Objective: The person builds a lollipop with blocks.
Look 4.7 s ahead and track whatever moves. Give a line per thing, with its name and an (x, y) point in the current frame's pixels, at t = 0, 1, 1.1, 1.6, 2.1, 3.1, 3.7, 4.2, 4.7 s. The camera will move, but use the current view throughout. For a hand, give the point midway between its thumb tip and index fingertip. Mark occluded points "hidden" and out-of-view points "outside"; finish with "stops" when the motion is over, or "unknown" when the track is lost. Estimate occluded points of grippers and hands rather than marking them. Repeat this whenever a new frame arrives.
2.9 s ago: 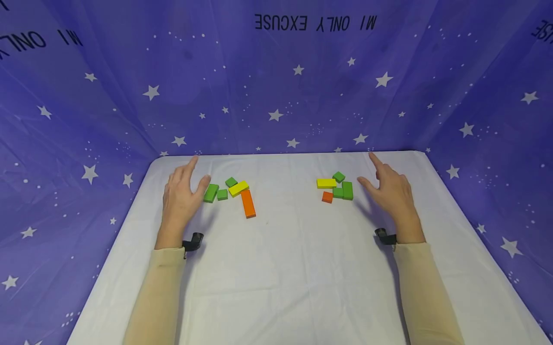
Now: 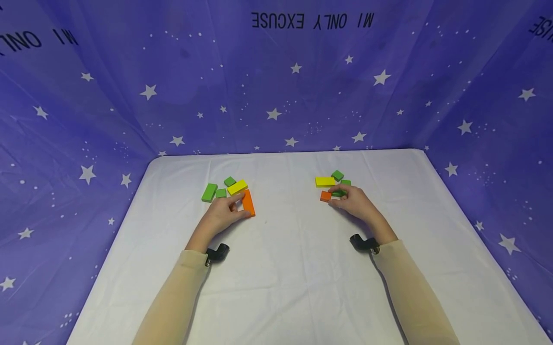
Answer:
long orange block: (249, 203) (264, 212) (267, 213) (276, 217) (280, 219) (285, 219) stops
small orange block: (326, 196) (326, 195) (326, 195) (323, 191) (317, 192) (301, 190) (292, 192) (286, 198) (286, 200)
left hand: (246, 204) (263, 214) (265, 215) (275, 220) (279, 221) (284, 222) stops
right hand: (328, 197) (329, 195) (328, 194) (326, 192) (319, 192) (302, 189) (292, 192) (288, 197) (287, 200)

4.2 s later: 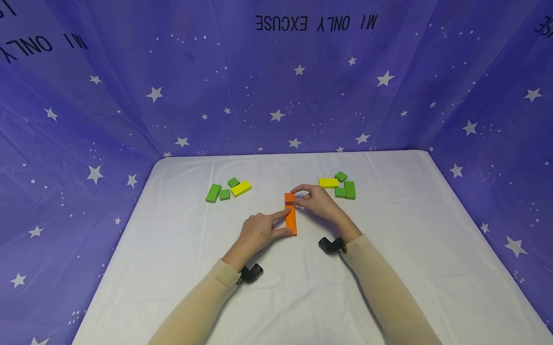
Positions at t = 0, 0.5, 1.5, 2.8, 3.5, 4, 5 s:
right hand: (291, 198) (290, 201) (291, 201) (291, 201) (296, 195) (314, 181) (335, 180)

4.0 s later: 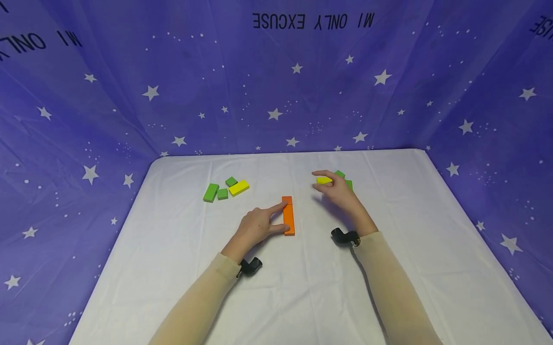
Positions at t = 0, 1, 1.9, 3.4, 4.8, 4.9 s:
yellow rectangular block: (324, 180) (324, 180) (324, 182) (319, 179) (294, 186) (292, 186)
right hand: (312, 180) (333, 179) (333, 183) (326, 182) (300, 187) (299, 188)

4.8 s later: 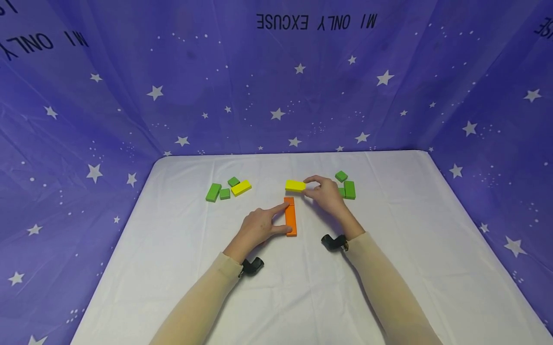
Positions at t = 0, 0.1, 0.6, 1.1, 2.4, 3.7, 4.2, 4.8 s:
right hand: (302, 187) (301, 188) (299, 189) (297, 191) (295, 193) (296, 190) (304, 184) (316, 179)

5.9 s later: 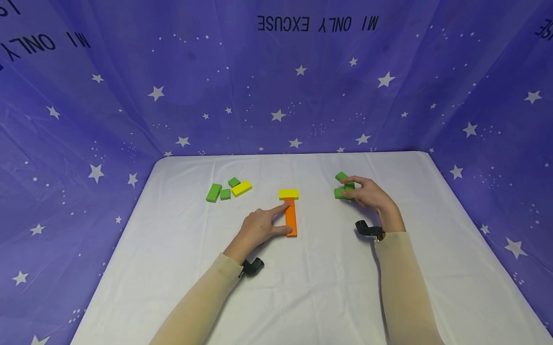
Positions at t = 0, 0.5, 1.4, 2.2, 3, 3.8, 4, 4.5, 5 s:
small green block: (340, 194) (340, 194) (339, 192) (330, 185) (313, 182) (302, 183) (299, 183) (295, 183) (293, 184)
right hand: (341, 188) (341, 192) (340, 193) (332, 185) (315, 183) (303, 183) (301, 183) (296, 183) (295, 184)

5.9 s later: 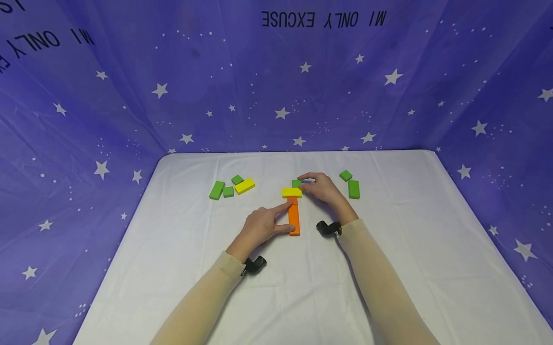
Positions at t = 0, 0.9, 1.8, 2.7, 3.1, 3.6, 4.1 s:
right hand: (298, 183) (300, 178) (313, 174) (339, 166) (345, 169) (347, 173) (347, 175)

